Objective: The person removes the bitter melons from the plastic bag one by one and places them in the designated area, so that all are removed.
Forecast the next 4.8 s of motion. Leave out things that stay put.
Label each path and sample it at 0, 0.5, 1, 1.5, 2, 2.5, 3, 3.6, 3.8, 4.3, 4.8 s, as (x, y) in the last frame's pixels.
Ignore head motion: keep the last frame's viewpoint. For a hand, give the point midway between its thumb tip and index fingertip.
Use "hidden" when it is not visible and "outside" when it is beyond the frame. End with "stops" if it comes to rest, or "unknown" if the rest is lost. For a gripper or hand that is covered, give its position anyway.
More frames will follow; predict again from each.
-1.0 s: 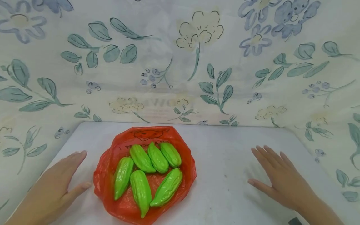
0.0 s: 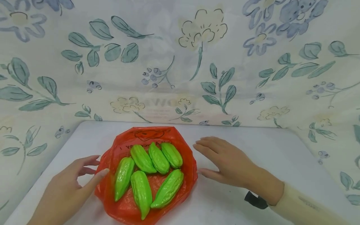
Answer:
green bitter melon: (168, 189) (168, 189) (167, 190) (166, 190) (166, 190) (164, 187) (165, 176) (191, 141) (200, 138) (206, 137) (207, 140)
left hand: (96, 162) (102, 173) (103, 177) stops
right hand: (187, 159) (167, 172) (163, 184) (163, 184) (163, 184) (163, 182) (166, 177) (188, 151) (195, 146) (201, 144) (202, 146)

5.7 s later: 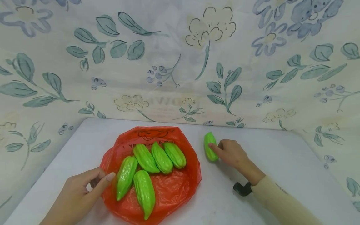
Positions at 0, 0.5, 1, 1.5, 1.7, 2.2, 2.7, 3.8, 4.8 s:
right hand: (204, 148) (204, 149) (207, 144) (194, 141) (179, 153) (153, 179) (140, 188) (137, 192) (149, 186)

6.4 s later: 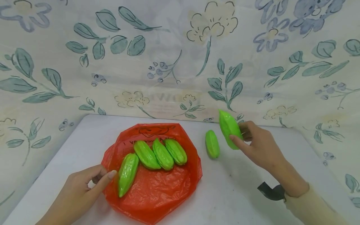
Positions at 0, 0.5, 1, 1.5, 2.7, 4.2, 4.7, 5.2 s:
green bitter melon: (231, 130) (232, 136) (227, 142) (226, 146) (225, 145) (221, 143) stops
right hand: (224, 133) (225, 136) (221, 141) (220, 146) (221, 143) (168, 152) (168, 155) (170, 155)

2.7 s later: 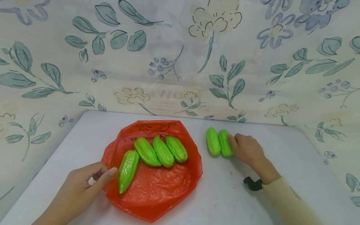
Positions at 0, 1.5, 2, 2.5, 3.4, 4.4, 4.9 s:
green bitter melon: (177, 149) (177, 149) (172, 146) (173, 146) (173, 146) (174, 141) (194, 134)
right hand: (221, 141) (168, 150) (169, 152) (170, 153) (172, 153) (171, 149) (190, 140)

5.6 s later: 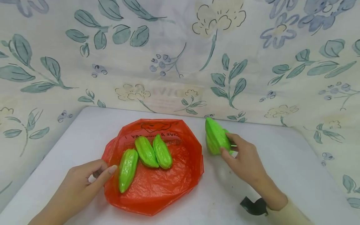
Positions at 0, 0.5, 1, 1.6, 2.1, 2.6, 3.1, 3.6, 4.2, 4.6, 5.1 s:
green bitter melon: (218, 136) (236, 134) (241, 138) (237, 139) stops
left hand: (106, 173) (106, 172) (107, 172) (107, 172) (106, 173) (106, 173) (106, 173) (105, 172) (104, 168) (98, 163) (98, 161)
right hand: (213, 141) (231, 139) (238, 142) (234, 143) stops

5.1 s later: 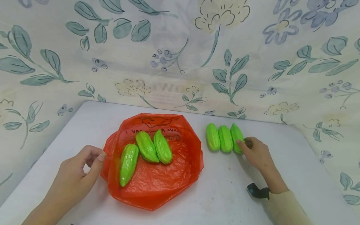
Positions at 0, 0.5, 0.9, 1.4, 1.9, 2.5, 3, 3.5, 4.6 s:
right hand: (231, 140) (231, 140) (231, 140) (232, 138) (231, 131) (205, 132) (168, 141) (152, 152) (157, 154)

